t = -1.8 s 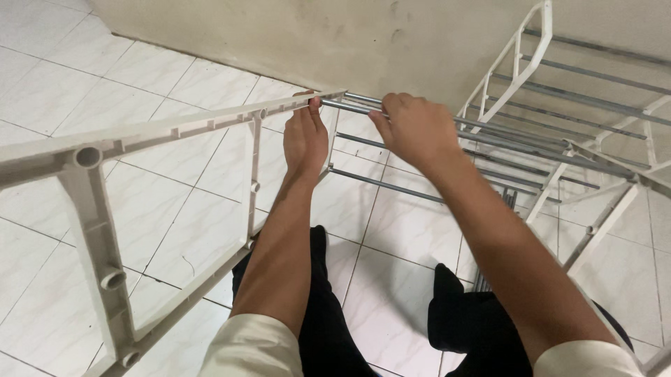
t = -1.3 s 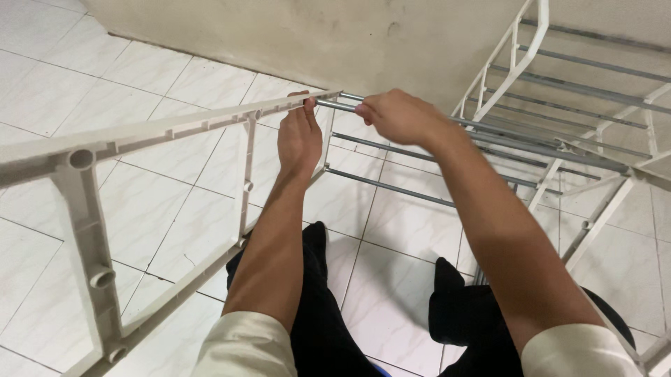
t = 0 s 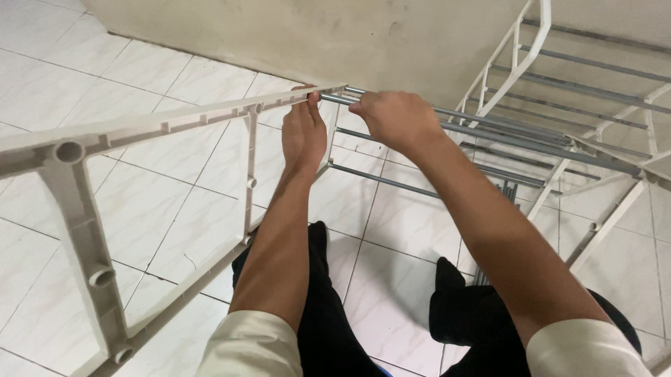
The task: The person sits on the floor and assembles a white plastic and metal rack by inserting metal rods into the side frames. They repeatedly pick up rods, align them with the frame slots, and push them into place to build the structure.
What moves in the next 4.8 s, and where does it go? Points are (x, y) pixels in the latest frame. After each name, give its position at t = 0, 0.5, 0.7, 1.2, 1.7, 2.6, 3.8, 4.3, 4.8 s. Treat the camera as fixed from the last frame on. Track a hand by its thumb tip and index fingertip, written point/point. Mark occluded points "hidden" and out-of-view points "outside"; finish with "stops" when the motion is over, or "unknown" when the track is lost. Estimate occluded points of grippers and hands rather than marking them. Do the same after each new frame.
grey metal rod: (474, 132) (476, 123) (474, 123) (468, 121) (458, 122) (431, 114) (443, 118) (456, 119) (456, 119)
partly assembled white rack with metal rods: (409, 197) (410, 196) (410, 194) (407, 201) (419, 203) (417, 180) (438, 188) stops
left hand: (311, 92)/(315, 91) (313, 92)/(315, 86) (316, 91)/(315, 76) (320, 93)/(317, 79) (322, 98)/(321, 89) (373, 170)/(345, 135) (448, 112)/(398, 126) (485, 128)/(450, 114) (489, 128)/(441, 119)
right hand: (356, 109)/(366, 111) (357, 90)/(375, 109) (367, 101)/(381, 101) (535, 146)/(546, 148) (604, 176)/(632, 174) (634, 139)/(609, 127) (655, 152)/(628, 142) (667, 154)/(636, 141) (658, 154)/(629, 141)

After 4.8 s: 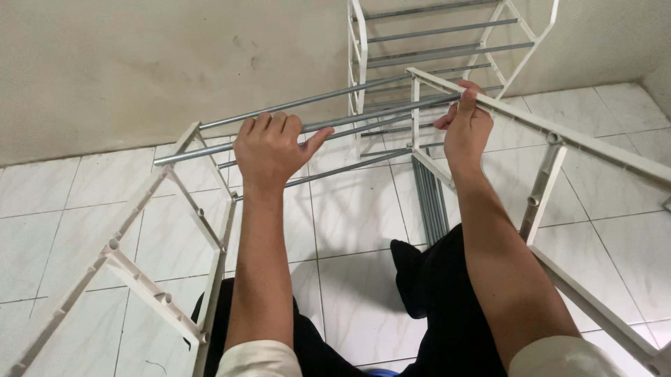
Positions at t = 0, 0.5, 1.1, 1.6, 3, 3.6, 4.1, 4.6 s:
left hand: (332, 127)/(291, 135) (329, 122)/(306, 135) (325, 116)/(300, 143) (343, 122)/(314, 135) (359, 121)/(324, 133) (360, 122)/(336, 117) (362, 124)/(331, 126) (356, 120)/(330, 137)

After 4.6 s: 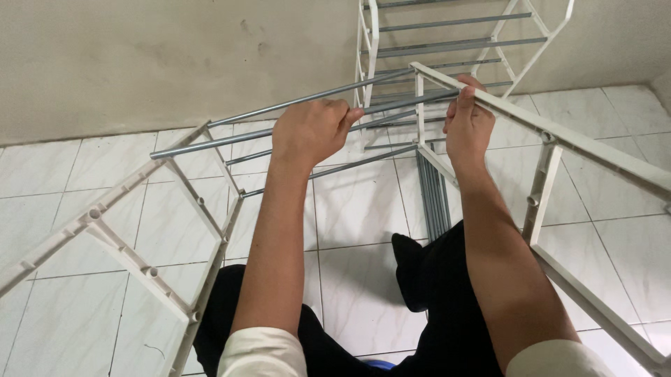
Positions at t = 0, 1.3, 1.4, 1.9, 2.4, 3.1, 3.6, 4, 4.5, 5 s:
grey metal rod: (306, 123) (301, 135) (301, 132) (299, 134) (297, 137) (291, 141) (289, 144) (287, 144) (285, 152) (282, 180)
partly assembled white rack with metal rods: (333, 182) (325, 192) (325, 191) (324, 191) (323, 194) (320, 197) (321, 200) (318, 200) (316, 212) (297, 241)
left hand: (361, 111)/(334, 128) (412, 112)/(408, 108) (404, 112)/(405, 113) (424, 109)/(403, 110) (420, 111)/(409, 104) (428, 114)/(426, 104) (424, 114)/(422, 119) (434, 110)/(422, 128) (402, 129)/(387, 121) (353, 178)/(344, 179)
right hand: (470, 87)/(457, 80) (457, 92)/(440, 94) (454, 94)/(439, 95) (456, 92)/(439, 93) (453, 94)/(437, 96) (447, 99)/(431, 101) (443, 100)/(432, 101) (440, 102)/(431, 102) (425, 112)/(417, 116) (391, 163)/(388, 172)

